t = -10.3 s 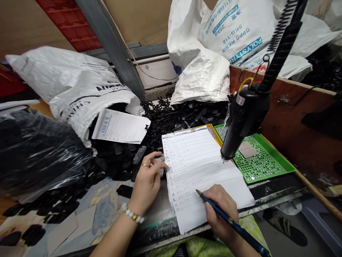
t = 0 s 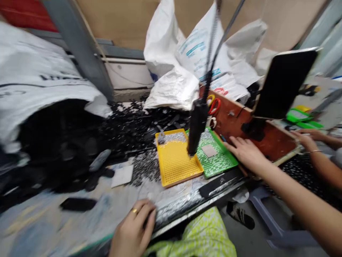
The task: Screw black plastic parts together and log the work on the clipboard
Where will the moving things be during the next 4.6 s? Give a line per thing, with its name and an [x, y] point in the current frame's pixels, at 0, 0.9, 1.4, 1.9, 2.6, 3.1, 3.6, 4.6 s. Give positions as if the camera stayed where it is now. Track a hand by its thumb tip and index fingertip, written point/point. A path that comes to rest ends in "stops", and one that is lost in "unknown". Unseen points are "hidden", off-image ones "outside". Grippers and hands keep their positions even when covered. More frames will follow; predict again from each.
whitish cardboard square: [122, 176] [122, 176] [122, 176] [122, 176] [122, 176] [119, 175] [138, 208] [136, 203]
left hand: [153, 213]/[156, 209] [105, 228]/[110, 230] [107, 229]/[113, 225] [103, 229]/[107, 231] [96, 208]/[104, 201] [118, 189]/[117, 171] [137, 226]/[131, 201] [113, 230]/[112, 203]

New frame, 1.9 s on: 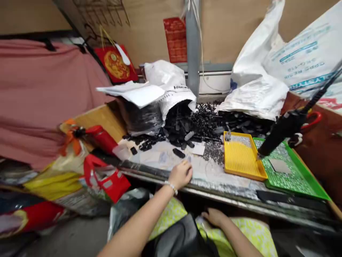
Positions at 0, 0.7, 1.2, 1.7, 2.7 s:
whitish cardboard square: [199, 149] [199, 149] [197, 146] [206, 169] [205, 165]
left hand: [190, 167]/[190, 170] [189, 155]/[191, 154] [196, 153]/[198, 143] [206, 177]/[204, 162] [194, 170]/[196, 157]
right hand: [201, 209]/[203, 206] [220, 226]/[212, 222] [226, 197]/[219, 191] [207, 178]/[212, 159] [212, 175]/[213, 162]

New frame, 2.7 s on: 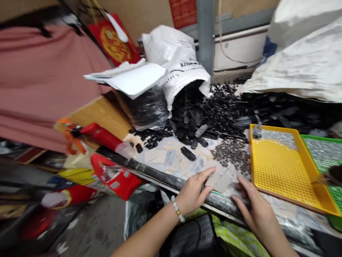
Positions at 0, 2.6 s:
left hand: [207, 186]/[210, 168] [153, 157]/[153, 154]
right hand: [233, 196]/[235, 178] [256, 212]/[251, 197]

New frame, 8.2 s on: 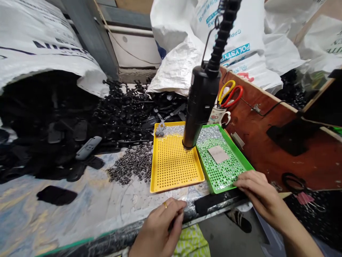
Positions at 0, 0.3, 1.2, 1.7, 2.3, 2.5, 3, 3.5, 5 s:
cardboard square with handwriting: [218, 154] [218, 154] [218, 161] [216, 155] hidden hidden hidden [211, 153] hidden
right hand: [242, 188]/[235, 187] [242, 186]/[233, 181] [220, 170]/[221, 174] [221, 167]/[219, 171] [207, 163]/[208, 166] [212, 163]/[212, 167] [224, 165]/[212, 167] [216, 161]/[208, 161] [224, 166]/[213, 166]

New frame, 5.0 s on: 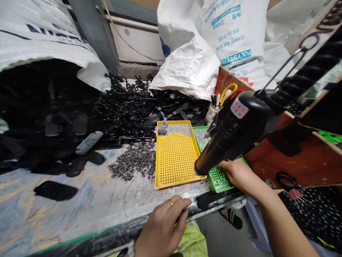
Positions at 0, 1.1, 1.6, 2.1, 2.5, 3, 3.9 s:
black oblong plastic shell: [56, 191] [56, 191] [45, 208] [22, 233] [43, 221] [31, 193] [16, 212]
black plastic sprue with small parts: hidden hidden hidden [133, 125] [125, 139] [90, 146] [73, 235]
left hand: [184, 213]/[191, 208] [113, 229]/[127, 216] [28, 217]/[38, 212] [5, 234]/[33, 216] [37, 220]/[57, 208] [26, 193]/[32, 168] outside/[76, 222]

